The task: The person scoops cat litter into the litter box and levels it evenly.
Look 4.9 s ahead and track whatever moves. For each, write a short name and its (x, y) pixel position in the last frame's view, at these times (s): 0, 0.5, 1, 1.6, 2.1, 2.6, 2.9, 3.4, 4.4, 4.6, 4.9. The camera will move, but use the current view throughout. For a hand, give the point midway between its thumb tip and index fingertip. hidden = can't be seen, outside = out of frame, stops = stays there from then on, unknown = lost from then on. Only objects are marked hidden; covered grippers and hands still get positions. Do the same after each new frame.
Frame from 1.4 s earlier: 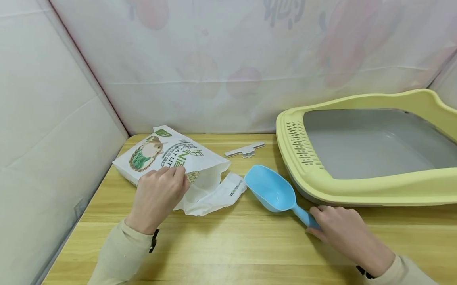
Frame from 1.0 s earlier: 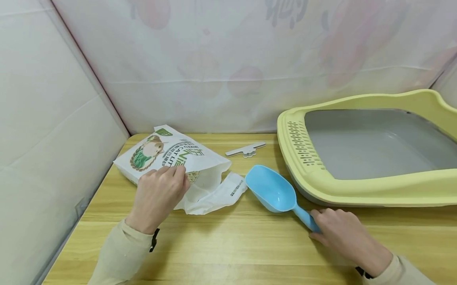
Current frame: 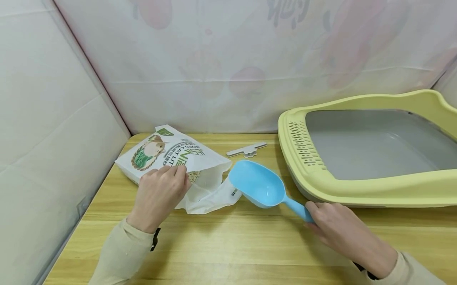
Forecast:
blue plastic scoop: (264, 188) (254, 189) (246, 188) (237, 187) (234, 185) (235, 184) (232, 182) (226, 180) (212, 179) stops
right hand: (318, 223) (311, 219) (302, 214) (297, 203) (290, 195) (284, 187) (278, 184) (271, 183) (255, 181) (252, 182) (248, 182)

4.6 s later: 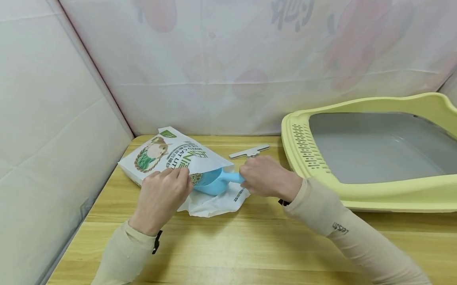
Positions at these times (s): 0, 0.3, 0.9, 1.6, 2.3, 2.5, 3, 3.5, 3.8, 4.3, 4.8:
right hand: (255, 184) (252, 185) (246, 185) (253, 194) (248, 197) (249, 195) (253, 193) (255, 189) (254, 190) (249, 198) (263, 193)

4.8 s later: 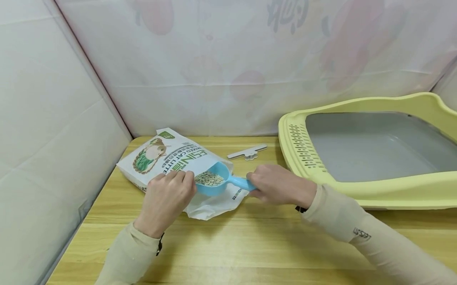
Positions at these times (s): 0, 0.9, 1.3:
blue plastic scoop: (217, 180) (227, 178) (235, 174)
right hand: (261, 193) (277, 176) (286, 165)

